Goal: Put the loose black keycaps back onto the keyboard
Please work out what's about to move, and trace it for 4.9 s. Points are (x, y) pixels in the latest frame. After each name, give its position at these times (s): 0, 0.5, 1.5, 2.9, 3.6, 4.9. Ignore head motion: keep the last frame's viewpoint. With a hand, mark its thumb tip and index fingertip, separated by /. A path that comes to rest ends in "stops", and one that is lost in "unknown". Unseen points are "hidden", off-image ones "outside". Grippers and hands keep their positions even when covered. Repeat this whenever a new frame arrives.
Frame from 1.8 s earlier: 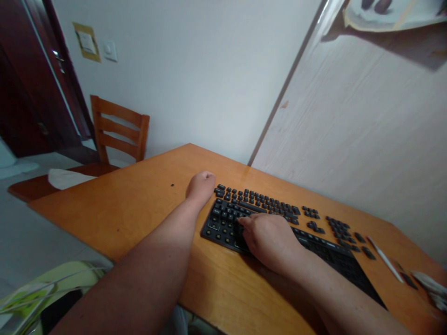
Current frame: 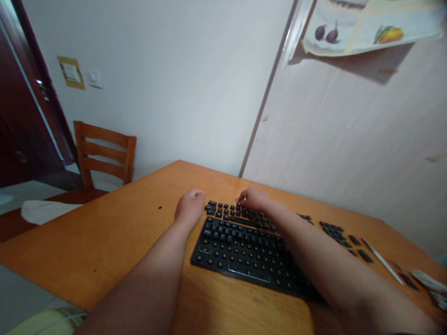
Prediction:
small black keycap: (238, 204) (239, 202) (237, 239) (238, 239) (237, 240) (233, 235)
right hand: (240, 205)/(239, 203) (240, 206)/(239, 204) (241, 243)/(238, 241) (247, 251)/(238, 237) (245, 253)/(238, 240) (292, 219)/(283, 214)

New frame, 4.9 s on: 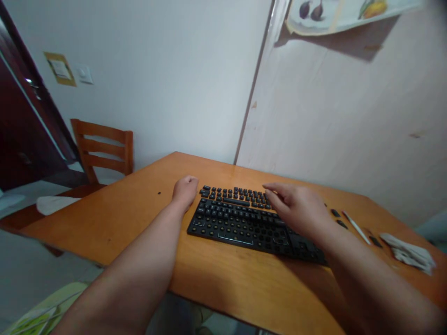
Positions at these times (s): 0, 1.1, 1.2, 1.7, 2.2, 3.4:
right hand: (269, 192)/(264, 191) (339, 205)/(340, 221) (340, 204)/(340, 221) (338, 205)/(336, 220) (333, 205)/(326, 216) (340, 205)/(333, 218)

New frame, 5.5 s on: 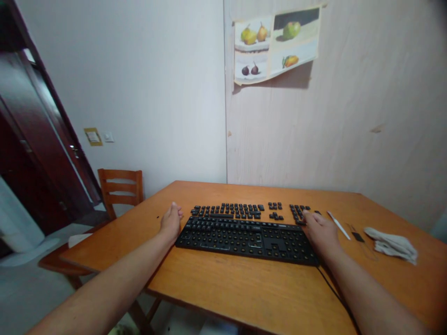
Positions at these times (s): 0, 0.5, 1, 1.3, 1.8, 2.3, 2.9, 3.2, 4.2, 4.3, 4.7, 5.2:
small black keycap: (223, 205) (223, 205) (223, 205) (223, 205) (223, 205) (223, 205) (223, 205) (223, 205) (224, 204) (224, 205) (224, 202) (216, 212)
left hand: (176, 203)/(182, 210) (176, 199)/(184, 203) (179, 198)/(186, 202) (179, 198)/(187, 201) (179, 198)/(187, 201) (180, 198)/(189, 201) (182, 198)/(190, 201) (183, 198)/(191, 202) stops

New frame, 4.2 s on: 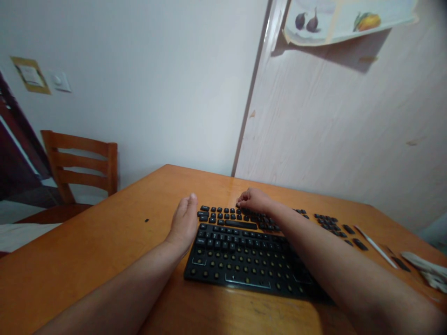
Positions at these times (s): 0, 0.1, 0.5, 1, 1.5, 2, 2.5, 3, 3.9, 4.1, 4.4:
small black keycap: (238, 205) (238, 205) (239, 202) (240, 220) (242, 245) stops
right hand: (239, 206)/(239, 206) (239, 207)/(239, 207) (241, 205)/(241, 207) (242, 223)/(242, 223) (243, 251)/(241, 249) (242, 251)/(242, 251) (242, 251)/(248, 259) (249, 264)/(240, 248) (254, 263)/(245, 258) (253, 262)/(245, 260) (254, 262)/(246, 262)

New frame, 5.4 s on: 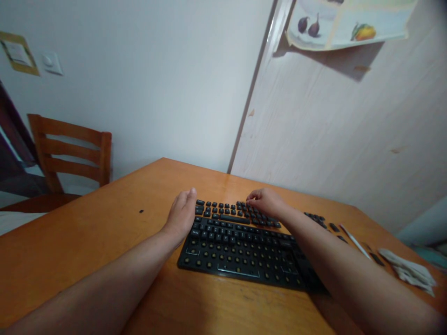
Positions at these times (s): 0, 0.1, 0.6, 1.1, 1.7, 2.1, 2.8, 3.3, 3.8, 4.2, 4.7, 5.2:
small black keycap: (239, 203) (239, 203) (238, 202) (237, 201) (237, 202) (241, 200) (240, 240) (240, 241) (240, 241) (240, 241) (239, 241) (245, 242)
right hand: (249, 202)/(248, 203) (246, 202)/(246, 203) (239, 204)/(240, 204) (238, 203)/(238, 202) (238, 204)/(238, 205) (243, 203)/(242, 204) (242, 244)/(239, 241) (242, 243)/(243, 246) (247, 248)/(242, 245) (245, 261)/(238, 239) (248, 263)/(237, 241) (253, 255)/(243, 246)

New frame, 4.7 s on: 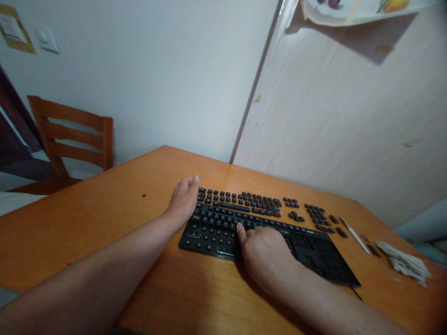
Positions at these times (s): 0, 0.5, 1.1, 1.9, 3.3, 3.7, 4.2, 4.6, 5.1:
left hand: (197, 177)/(198, 188) (197, 178)/(198, 189) (187, 173)/(192, 181) (164, 162)/(179, 162) (181, 158)/(183, 171) (183, 160)/(184, 172) stops
right hand: (246, 248)/(237, 227) (252, 241)/(242, 232) (251, 238)/(244, 240) (250, 235)/(239, 231) (246, 193)/(245, 192) stops

